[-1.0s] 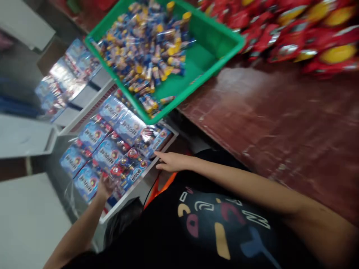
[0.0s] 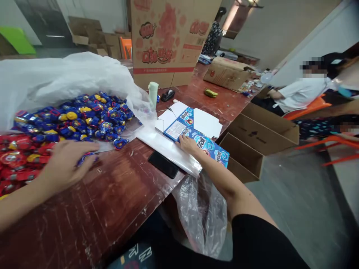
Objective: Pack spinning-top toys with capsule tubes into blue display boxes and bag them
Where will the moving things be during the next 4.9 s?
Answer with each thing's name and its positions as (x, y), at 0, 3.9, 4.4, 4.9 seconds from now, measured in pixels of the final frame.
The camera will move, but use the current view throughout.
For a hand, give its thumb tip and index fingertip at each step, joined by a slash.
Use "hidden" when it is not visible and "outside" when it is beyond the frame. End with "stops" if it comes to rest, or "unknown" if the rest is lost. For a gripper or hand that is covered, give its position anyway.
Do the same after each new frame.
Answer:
folding blue display box with white interior: (194, 134) outside outside (3, 218)
right hand: (176, 142)/(179, 137) (56, 266)/(69, 230) (56, 268)/(79, 217) (93, 195)/(95, 169)

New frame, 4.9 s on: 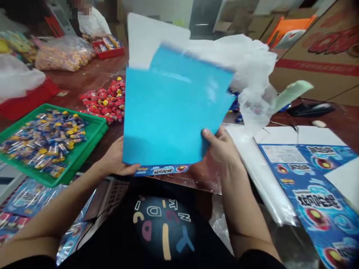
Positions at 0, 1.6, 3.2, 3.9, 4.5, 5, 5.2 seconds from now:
light blue cardboard insert: (171, 112) (181, 123) (170, 130) (165, 127) stops
red spinning-top toy: hidden hidden hidden hidden (128, 129) (142, 137) (143, 133)
yellow-capped capsule tube: hidden hidden hidden hidden (118, 138) (132, 143) (136, 140)
left hand: (139, 165)/(137, 149) (152, 118)/(154, 109) (153, 113)/(152, 107) unknown
right hand: (202, 131)/(202, 121) (189, 136)/(188, 140) (160, 122)/(164, 115) (125, 117)/(130, 111) (131, 137)/(126, 132) (136, 145)/(144, 144) (138, 142)/(146, 144)

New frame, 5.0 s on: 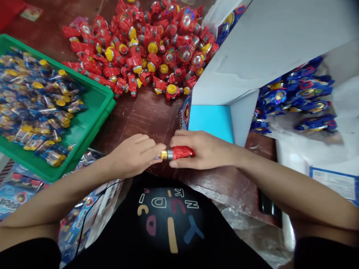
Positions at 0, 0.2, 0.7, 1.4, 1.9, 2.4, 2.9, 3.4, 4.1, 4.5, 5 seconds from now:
red spinning-top toy: (181, 152) (186, 151) (219, 136) (200, 105) stops
red spinning-top toy: hidden hidden hidden hidden hidden (153, 89) (156, 121) (193, 154) (207, 125) (204, 122) (202, 123)
yellow-capped capsule tube: (161, 155) (169, 154) (188, 134) hidden hidden hidden hidden hidden hidden hidden hidden
yellow-capped capsule tube: hidden hidden hidden hidden hidden hidden (129, 134) (166, 155) (196, 129) (193, 128) hidden
left hand: (159, 158)/(166, 151) (160, 157)/(176, 149) (181, 158)/(186, 130) (196, 166)/(206, 162) (63, 107)/(65, 112) (82, 118)/(78, 115) (132, 138)/(136, 132) (165, 159)/(170, 149) (192, 163)/(199, 161) (193, 163)/(198, 160) (166, 154)/(171, 147)
right hand: (169, 163)/(175, 155) (177, 166)/(182, 160) (212, 149)/(205, 138) (200, 108)/(196, 99) (149, 94)/(157, 93) (146, 106)/(149, 90) (150, 127)/(151, 118) (175, 153)/(182, 145) (201, 130)/(201, 124) (199, 127)/(200, 121) (190, 135)/(193, 114)

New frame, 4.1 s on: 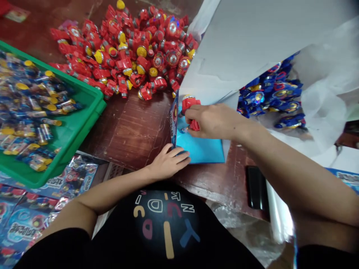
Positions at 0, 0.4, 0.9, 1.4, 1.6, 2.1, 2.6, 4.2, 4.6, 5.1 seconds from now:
red spinning-top toy: hidden hidden hidden hidden hidden (158, 138) (182, 152) (189, 144) stops
red spinning-top toy: hidden hidden hidden hidden hidden hidden hidden hidden (139, 96) (156, 126)
yellow-capped capsule tube: hidden hidden hidden hidden hidden (135, 143) (152, 152) hidden hidden hidden
yellow-capped capsule tube: hidden hidden hidden hidden hidden hidden hidden hidden (77, 98) (132, 139)
left hand: (183, 163)/(189, 161) (183, 163)/(188, 160) (156, 154)/(162, 147) (76, 117)/(76, 110) (81, 112)/(88, 108) (141, 149)/(146, 147) (157, 158)/(156, 151) (71, 108)/(70, 102) (86, 104)/(82, 97) (137, 141)/(142, 135)
right hand: (189, 130)/(189, 124) (188, 128)/(189, 122) (179, 135)/(182, 115) unknown

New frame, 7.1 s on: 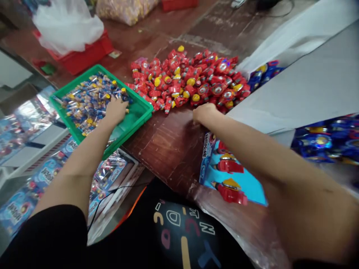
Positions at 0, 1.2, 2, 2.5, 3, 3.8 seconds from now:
folding blue display box with white interior: (258, 142) (258, 142) (248, 120) (190, 102) (190, 105) (196, 105)
red spinning-top toy: hidden (225, 165) (274, 136) (228, 155) (224, 156) (223, 157)
yellow-capped capsule tube: hidden (204, 154) (271, 138) (226, 147) hidden hidden
left hand: (128, 107)/(128, 107) (208, 161)/(212, 153) (236, 100)/(220, 111) (167, 88)/(166, 99) (168, 89)/(166, 98) unknown
right hand: (186, 121)/(190, 115) (254, 163)/(236, 140) (303, 147)/(303, 128) (247, 155)/(240, 140) (239, 155)/(230, 146) (228, 114)/(241, 110)

